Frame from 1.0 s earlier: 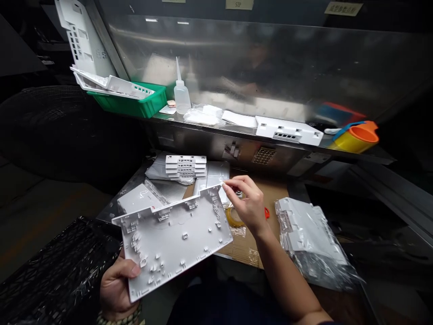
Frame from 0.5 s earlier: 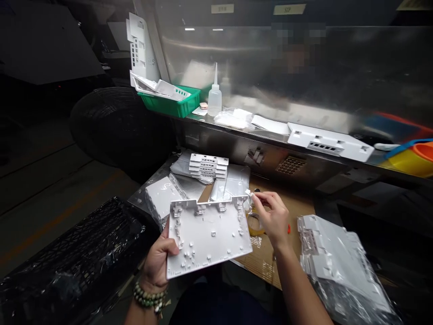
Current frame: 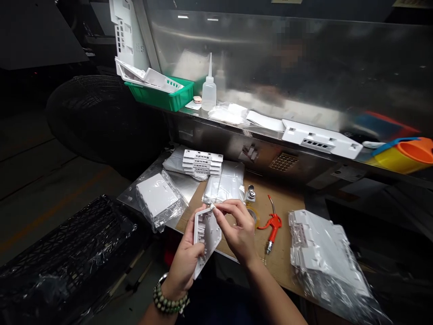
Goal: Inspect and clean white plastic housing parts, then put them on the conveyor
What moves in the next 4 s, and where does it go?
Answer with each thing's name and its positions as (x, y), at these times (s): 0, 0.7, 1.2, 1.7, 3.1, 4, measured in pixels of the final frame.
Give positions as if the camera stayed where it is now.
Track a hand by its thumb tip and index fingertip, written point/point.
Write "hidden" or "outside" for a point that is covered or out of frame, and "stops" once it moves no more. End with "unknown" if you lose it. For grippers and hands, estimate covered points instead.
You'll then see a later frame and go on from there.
white plastic housing: (206, 237) (204, 231) (190, 229) (122, 298) (127, 233) (263, 249)
red air blow gun: (274, 223) (274, 223) (289, 233) hidden (254, 254) (271, 219)
small white wipe: (212, 207) (247, 218) (247, 218) (247, 218) (247, 218) hidden
left hand: (208, 249)/(201, 207) (178, 236)/(180, 211) (142, 238)/(162, 224) (115, 309)/(123, 302) (142, 260)/(133, 240) (226, 208)/(224, 207)
right hand: (216, 211)/(213, 208) (257, 216)/(259, 216) (277, 226)/(273, 219) unknown

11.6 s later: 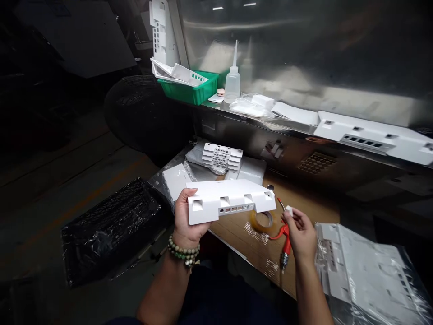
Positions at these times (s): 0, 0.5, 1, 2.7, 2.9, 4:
white plastic housing: (230, 199) (236, 194) (235, 201) (255, 213) (248, 203) (219, 195)
small white wipe: (289, 211) (215, 217) (303, 204) (328, 237) (313, 223) (260, 189)
left hand: (198, 189)/(204, 183) (219, 197)/(231, 184) (179, 189)/(201, 178) (220, 196)/(235, 192) (220, 192)/(234, 187) (206, 190)/(213, 185)
right hand: (287, 212)/(287, 208) (219, 229)/(216, 217) (309, 202)/(295, 198) (331, 239)/(319, 231) (313, 229)/(311, 221) (261, 188)/(259, 188)

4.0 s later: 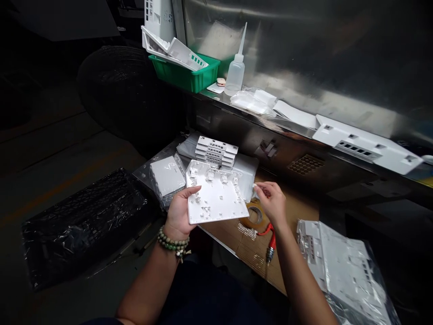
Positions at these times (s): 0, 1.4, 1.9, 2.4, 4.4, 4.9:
white plastic housing: (215, 193) (210, 196) (213, 207) (216, 220) (126, 246) (121, 268)
red air blow gun: (273, 235) (273, 235) (273, 235) (273, 235) (247, 242) (205, 269)
small white wipe: (255, 188) (270, 221) (297, 204) (282, 191) (253, 221) (253, 221)
left hand: (202, 189)/(208, 183) (182, 195)/(185, 173) unknown
right hand: (257, 187)/(254, 187) (276, 225)/(271, 218) (299, 208)/(294, 203) (288, 196)/(283, 191) (247, 252)/(231, 256) (200, 289)/(211, 280)

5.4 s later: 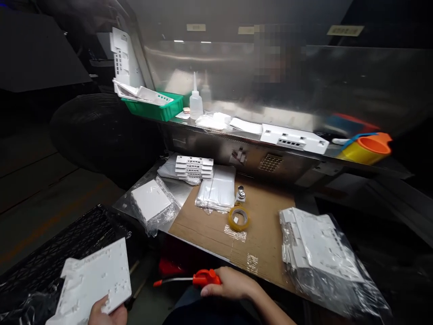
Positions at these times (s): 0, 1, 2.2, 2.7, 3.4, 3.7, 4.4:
white plastic housing: (159, 284) (244, 233) (228, 209) (242, 211) (241, 222) (254, 222) (219, 212)
red air blow gun: (206, 278) (265, 221) stops
clear plastic bag: (217, 189) (217, 189) (220, 183) (217, 186) (219, 187) (237, 197) (229, 214)
right hand: (202, 293)/(212, 292) (275, 239)/(264, 236) (233, 213)/(233, 206) (245, 225)/(249, 219) (243, 236)/(248, 225) (257, 234)/(264, 231) (231, 213)/(239, 203)

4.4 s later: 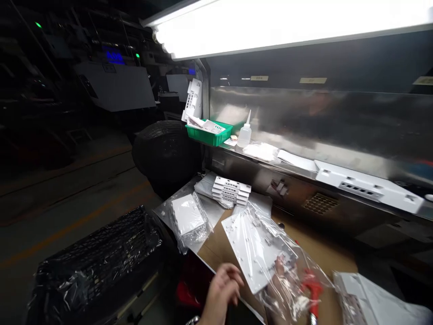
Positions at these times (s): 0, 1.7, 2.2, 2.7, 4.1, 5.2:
white plastic housing: (256, 248) outside stops
white plastic housing: hidden hidden outside (316, 280) (287, 258) (198, 247)
small white wipe: hidden (296, 274) hidden hidden hidden (271, 259)
clear plastic bag: (274, 257) outside stops

